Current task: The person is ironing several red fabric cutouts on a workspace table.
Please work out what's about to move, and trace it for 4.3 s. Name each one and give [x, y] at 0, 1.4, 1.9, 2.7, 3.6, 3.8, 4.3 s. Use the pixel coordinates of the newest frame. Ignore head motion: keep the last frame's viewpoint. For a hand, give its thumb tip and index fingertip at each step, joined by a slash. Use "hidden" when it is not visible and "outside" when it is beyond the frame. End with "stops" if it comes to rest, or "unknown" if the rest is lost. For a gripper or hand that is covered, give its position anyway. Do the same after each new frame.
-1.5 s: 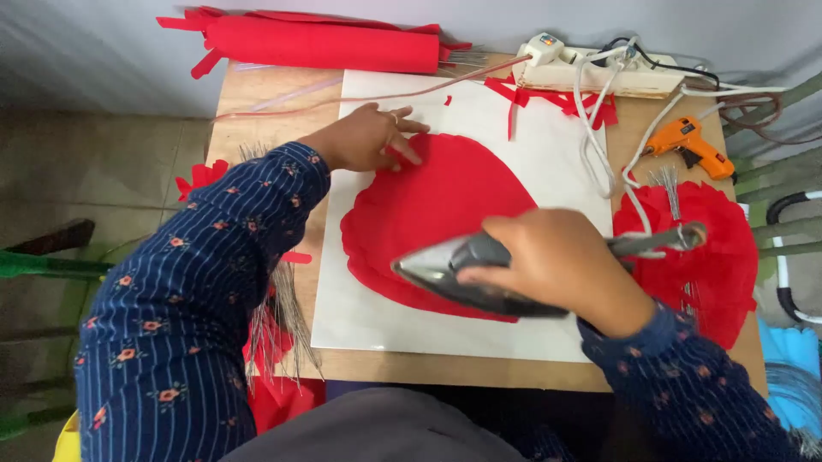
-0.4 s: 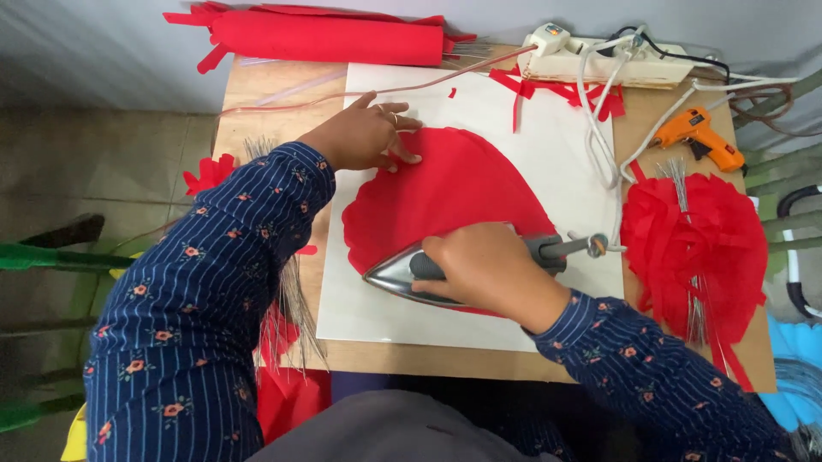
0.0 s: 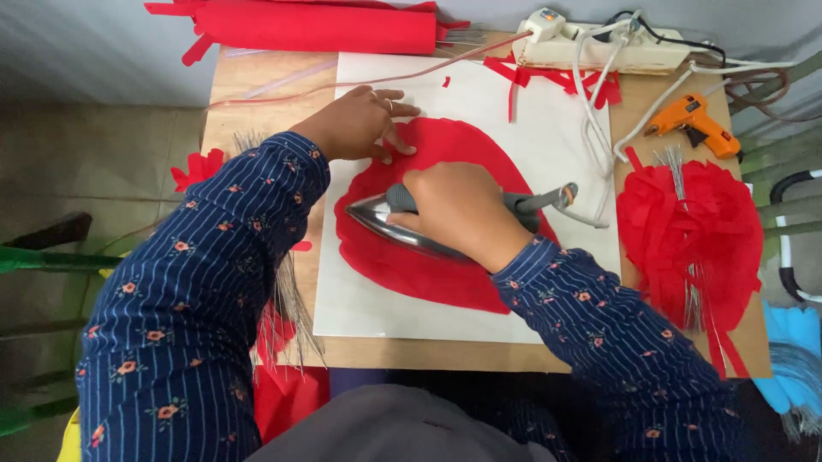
gray and silver clothes iron: [430, 222] [472, 237] [506, 296] [508, 286] [621, 155] [616, 156] [612, 162]
left hand: [387, 157]/[413, 150] [382, 157]/[408, 152] [371, 138]/[411, 140] [375, 173]/[383, 157] [405, 280]/[406, 254] [404, 282]/[405, 254] [399, 289]/[397, 261]
right hand: [391, 222]/[420, 201] [438, 248]/[466, 224] [474, 320]/[507, 291] [475, 316]/[492, 281] [677, 180]/[653, 165] [633, 198]/[650, 169] [605, 214]/[653, 169]

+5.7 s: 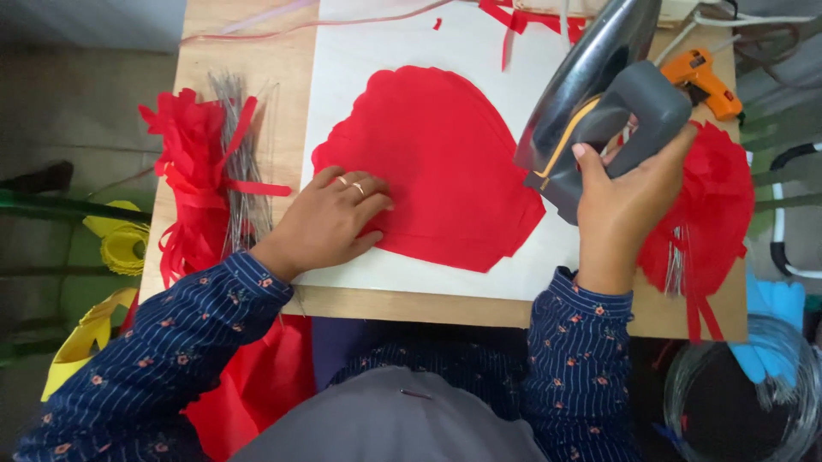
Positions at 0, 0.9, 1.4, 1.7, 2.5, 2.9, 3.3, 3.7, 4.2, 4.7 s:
gray and silver clothes iron: [596, 113] [623, 126] [629, 151] [628, 158] [626, 156] [629, 160] [633, 157] [635, 159] [634, 163] [628, 162]
red fabric petal cutout: [429, 169] [429, 169] [431, 169] [424, 162] [422, 120] [315, 117] [368, 82] [304, 131] [386, 281] [297, 142]
left hand: [383, 231]/[388, 202] [361, 160]/[333, 124] [353, 149]/[353, 140] [401, 193]/[396, 191] [376, 95]/[384, 94] [278, 80]/[271, 72] [316, 25]/[344, 58] [203, 175]/[213, 128] [354, 383]/[371, 331] [240, 0]/[262, 24]
right hand: [579, 140]/[663, 109] [656, 170]/[683, 145] [643, 204]/[693, 180] [641, 205]/[682, 185] [639, 209]/[678, 184] [644, 212]/[680, 191] [643, 208]/[680, 184] [643, 208]/[680, 182] [643, 211]/[684, 185] [641, 211]/[675, 184]

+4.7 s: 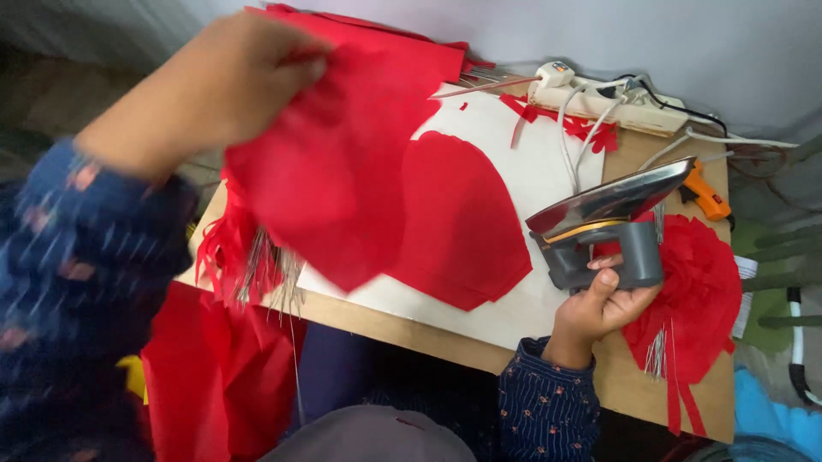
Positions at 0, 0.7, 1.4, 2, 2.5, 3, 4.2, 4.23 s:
gray and silver clothes iron: [604, 228] [613, 232] [582, 188] [436, 227] [432, 231] [439, 235] stops
red fabric petal cutout: [331, 157] [376, 64] [376, 76] stops
left hand: [316, 60]/[327, 76] [312, 47]/[320, 48] [327, 148]/[339, 136] [403, 139]/[427, 148] [404, 167]/[432, 160] [404, 172]/[433, 156] [405, 180]/[434, 154] [405, 180]/[434, 154]
right hand: [612, 271]/[646, 254] [617, 273]/[643, 260] [607, 217]/[621, 218] [414, 213]/[435, 193] [409, 236]/[430, 212] [415, 236]/[443, 215] stops

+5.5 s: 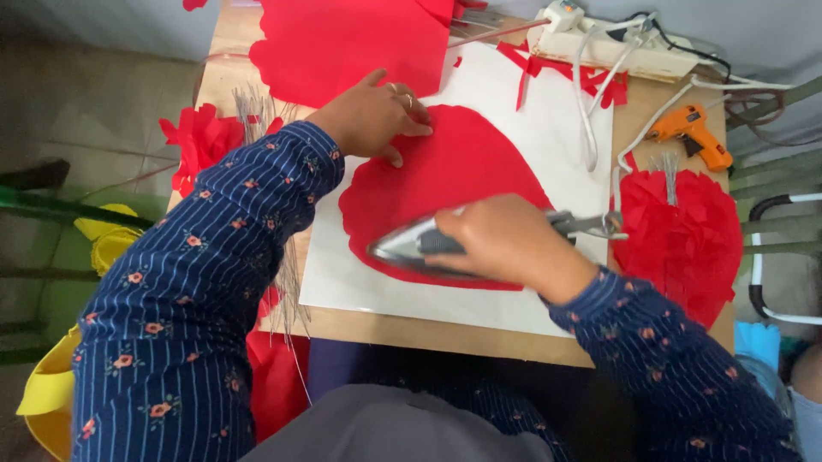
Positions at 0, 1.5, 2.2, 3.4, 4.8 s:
gray and silver clothes iron: [456, 246] [546, 244] [480, 216] [512, 161] [457, 166]
left hand: [398, 161]/[430, 130] [398, 160]/[434, 133] [449, 366]/[460, 324] [442, 303]/[436, 263] [432, 251]/[373, 202]
right hand: [430, 262]/[457, 234] [534, 261]/[553, 227] [449, 199]/[480, 176] [495, 128]/[527, 125] [441, 138]/[468, 123]

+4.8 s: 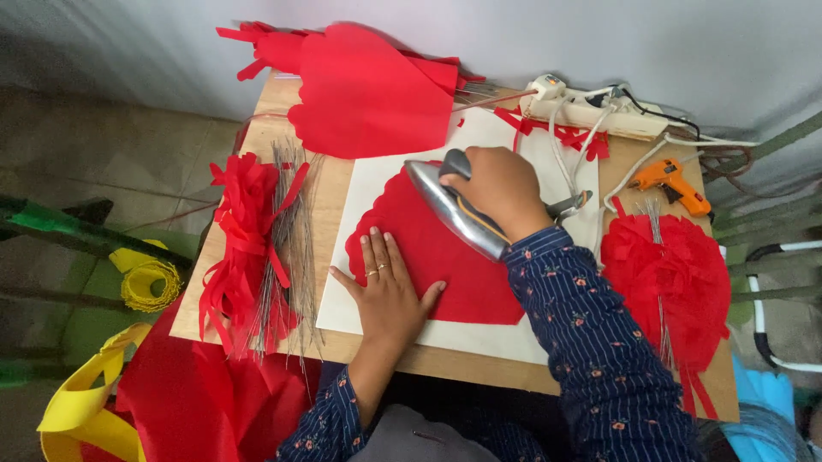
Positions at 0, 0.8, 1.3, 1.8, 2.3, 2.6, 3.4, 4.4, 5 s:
gray and silver clothes iron: [462, 205] [464, 224] [523, 223] [619, 214] [617, 227] [632, 237] [629, 234] [595, 249] [589, 239]
red fabric petal cutout: [438, 244] [438, 244] [438, 244] [438, 244] [438, 244] [450, 241] [455, 218] [372, 80] [368, 91]
left hand: [440, 282]/[388, 237] [453, 296]/[391, 238] [453, 297]/[391, 236] [396, 408]/[396, 350] [417, 181]/[403, 161] [415, 174]/[413, 171] [428, 174]/[398, 147] [318, 42]/[320, 53] [325, 77]/[329, 79]
right hand: [449, 182]/[472, 170] [451, 201]/[472, 187] [511, 195]/[536, 190] [649, 198]/[648, 222] [647, 246]/[649, 243] [666, 255]/[651, 265] [662, 251]/[656, 255] [617, 278]/[617, 267] [613, 262]/[618, 258]

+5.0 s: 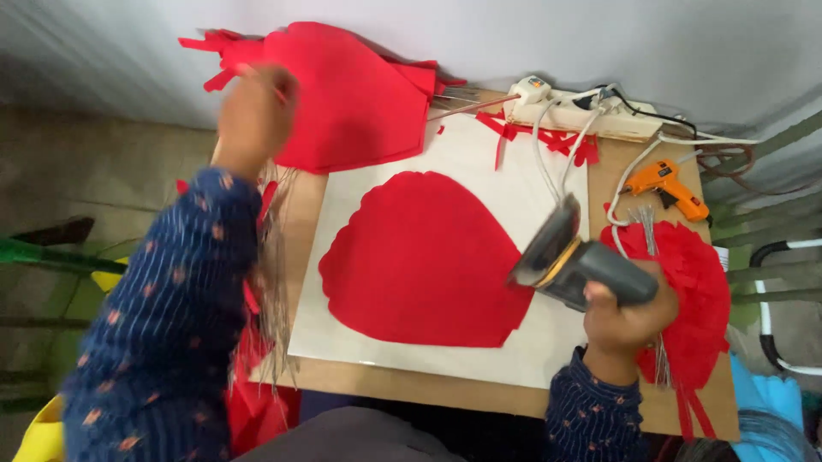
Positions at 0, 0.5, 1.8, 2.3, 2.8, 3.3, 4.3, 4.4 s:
gray and silver clothes iron: [572, 261] [454, 267] [488, 214] [441, 246] [475, 220] [438, 241] [439, 251] [438, 232]
left hand: [287, 92]/[292, 92] [422, 442]/[419, 368] [439, 353]/[421, 304] [439, 352]/[425, 299] [437, 353]/[433, 302] [439, 352]/[437, 306] [439, 352]/[423, 297] [437, 353]/[431, 303]
right hand: [596, 289]/[604, 279] [432, 258]/[458, 224] [467, 183]/[493, 173] [425, 229]/[449, 216] [462, 195]/[486, 191] [417, 223]/[448, 206] [426, 232]/[447, 215] [425, 213]/[450, 202]

